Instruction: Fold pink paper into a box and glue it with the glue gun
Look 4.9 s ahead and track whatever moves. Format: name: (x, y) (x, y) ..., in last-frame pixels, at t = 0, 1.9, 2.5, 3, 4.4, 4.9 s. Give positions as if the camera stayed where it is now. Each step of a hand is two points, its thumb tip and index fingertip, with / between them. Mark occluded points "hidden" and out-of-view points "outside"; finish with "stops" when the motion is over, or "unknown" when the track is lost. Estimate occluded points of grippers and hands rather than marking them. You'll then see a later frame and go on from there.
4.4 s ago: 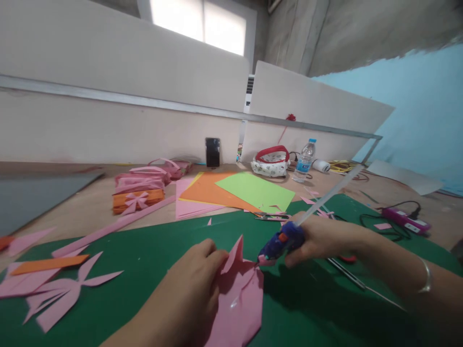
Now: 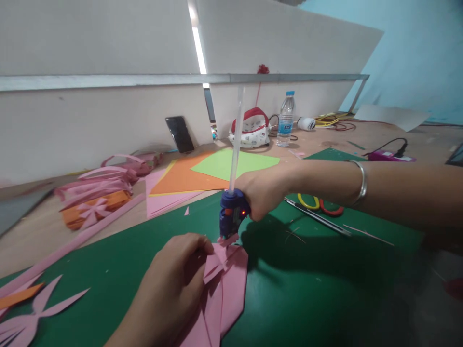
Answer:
folded pink paper box: (224, 289) hidden (218, 292) (136, 319) (135, 248) (149, 261)
blue hot glue gun: (233, 212) (346, 152) (342, 163) (338, 172) stops
right hand: (255, 216)/(252, 220) (341, 165)/(335, 150) unknown

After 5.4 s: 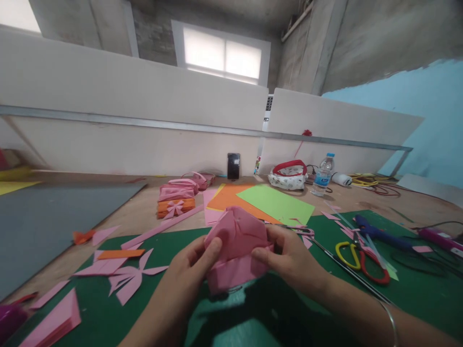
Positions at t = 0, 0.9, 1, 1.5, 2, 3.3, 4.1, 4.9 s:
folded pink paper box: (237, 249) (238, 240) (240, 243) (245, 248) (242, 244) (243, 237) (245, 243) (241, 235)
left hand: (229, 238)/(233, 238) (234, 274)/(228, 231) (234, 274)/(229, 232) (237, 274)/(232, 232) (229, 268)/(238, 240) (233, 260)/(251, 247) (233, 266)/(253, 254) (238, 258)/(244, 249)
right hand: (252, 254)/(247, 243) (243, 267)/(229, 263) (237, 270)/(224, 268) (243, 269)/(232, 282) (237, 263)/(239, 250) (238, 276)/(240, 270) (236, 277)/(233, 269) (265, 231)/(259, 215)

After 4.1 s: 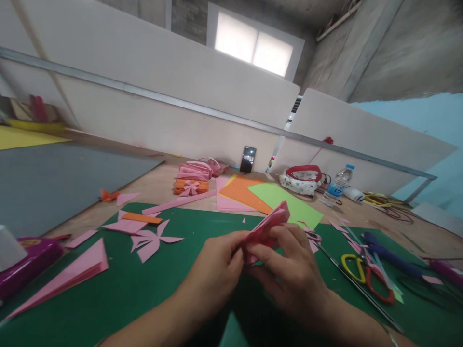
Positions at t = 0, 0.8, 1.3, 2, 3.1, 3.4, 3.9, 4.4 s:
folded pink paper box: (263, 231) (259, 223) (257, 230) (260, 243) (261, 248) (263, 251) (256, 247) (247, 257)
left hand: (249, 250)/(268, 243) (255, 243)/(261, 236) (261, 241)/(253, 234) (252, 244)/(255, 235) (249, 219)/(257, 242) (263, 240)/(259, 246) (251, 254)/(247, 260) (225, 253)/(233, 259)
right hand: (254, 259)/(250, 252) (283, 225)/(277, 209) (276, 240)/(270, 235) (278, 248)/(266, 232) (277, 239)/(261, 227) (275, 242)/(265, 244) (273, 250)/(263, 249) (262, 253)/(260, 258)

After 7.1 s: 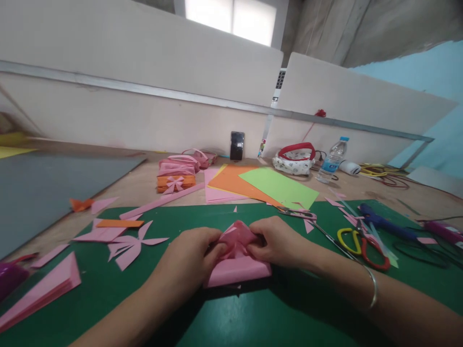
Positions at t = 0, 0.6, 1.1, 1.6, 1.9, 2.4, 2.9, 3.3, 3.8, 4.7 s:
folded pink paper box: (237, 257) (236, 259) (236, 258) (235, 261) (233, 260) (233, 256) (234, 262) (236, 264) (236, 265) (234, 268)
left hand: (225, 244)/(217, 260) (227, 252)/(226, 257) (227, 251)/(226, 258) (233, 253)/(227, 262) (228, 245)/(221, 259) (221, 250)/(219, 258) (214, 254)/(218, 257) (213, 253)/(220, 259) (212, 251)/(216, 262) (209, 257)/(226, 264)
right hand: (254, 248)/(263, 248) (247, 255)/(260, 244) (245, 258)/(253, 250) (240, 260)/(249, 254) (253, 254)/(250, 257) (243, 253)/(252, 244) (246, 247)/(244, 247) (252, 243)/(249, 253) (252, 251)/(251, 256) (256, 260)/(240, 256)

